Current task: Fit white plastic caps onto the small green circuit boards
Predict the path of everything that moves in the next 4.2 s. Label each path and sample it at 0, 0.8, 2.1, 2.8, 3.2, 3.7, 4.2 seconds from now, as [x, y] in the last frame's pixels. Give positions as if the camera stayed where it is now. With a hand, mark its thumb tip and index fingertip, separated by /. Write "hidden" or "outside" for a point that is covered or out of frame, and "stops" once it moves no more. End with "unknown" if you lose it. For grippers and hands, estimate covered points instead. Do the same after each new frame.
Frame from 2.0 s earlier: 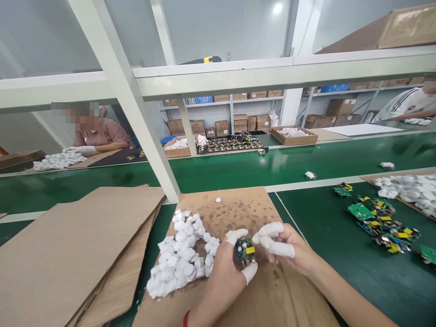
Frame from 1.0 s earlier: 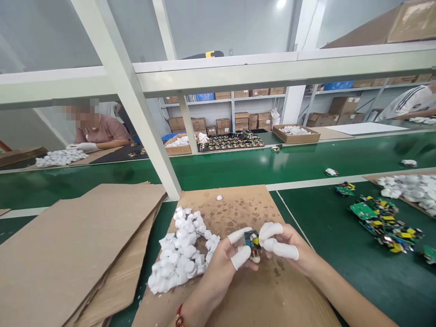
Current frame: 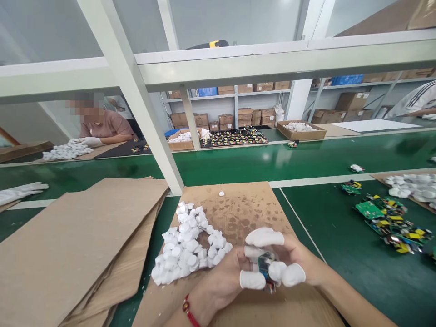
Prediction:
small green circuit board: [266, 268] [271, 278] [264, 263] [276, 281] [274, 289] [272, 279] [267, 272]
white plastic cap: [277, 271] [281, 287] [272, 259] [280, 296] [276, 306] [274, 292] [273, 285]
left hand: [273, 288]/[275, 272] [285, 313]/[278, 282] [272, 269]/[274, 254] [278, 318]/[272, 256] outside/[269, 265] [279, 311]/[275, 291] [270, 309]/[273, 255]
right hand: [285, 287]/[257, 252] [292, 317]/[265, 291] [278, 257]/[249, 261] [309, 325]/[260, 291] [290, 304]/[260, 291] [285, 300]/[261, 293] [286, 264]/[252, 277]

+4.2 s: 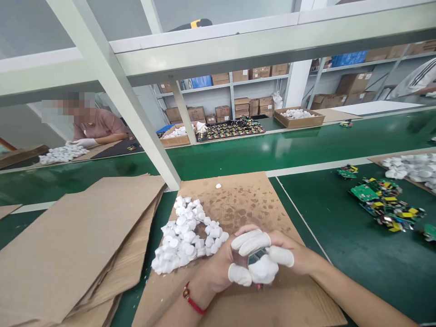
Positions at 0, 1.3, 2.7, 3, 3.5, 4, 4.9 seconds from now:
small green circuit board: [258, 258] [254, 256] [257, 252] [254, 249] [245, 249] [240, 246] [237, 242]
white plastic cap: [263, 270] [255, 243] [261, 246] [259, 246] [250, 240] [252, 250] [249, 249]
left hand: [259, 292]/[264, 242] [249, 247]/[257, 249] [258, 247]/[265, 242] [255, 245]/[263, 246] [237, 220]/[257, 241] [259, 242]/[259, 267] [257, 237]/[255, 262]
right hand: [274, 250]/[242, 263] [259, 249]/[236, 234] [258, 253]/[241, 247] [261, 265]/[238, 235] [250, 268]/[238, 228] [248, 277]/[235, 237] [245, 272]/[232, 231]

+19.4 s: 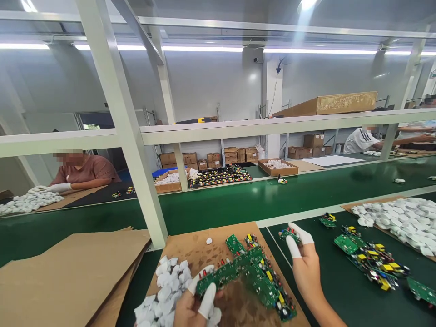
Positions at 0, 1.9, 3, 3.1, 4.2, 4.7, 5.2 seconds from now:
strip of green circuit boards: [228, 271] hidden [233, 287] [234, 285] hidden [243, 305] [226, 294]
small green circuit board: [290, 235] [267, 251] [267, 251] [267, 251] hidden hidden hidden
small green circuit board: hidden [301, 232] [279, 250] stops
small green circuit board: hidden hidden hidden hidden [265, 244] [267, 254] [267, 254]
right hand: [289, 237]/[288, 225] [301, 234]/[303, 221] [249, 286]/[242, 267] [249, 288]/[241, 269] [271, 252]/[269, 239] unknown

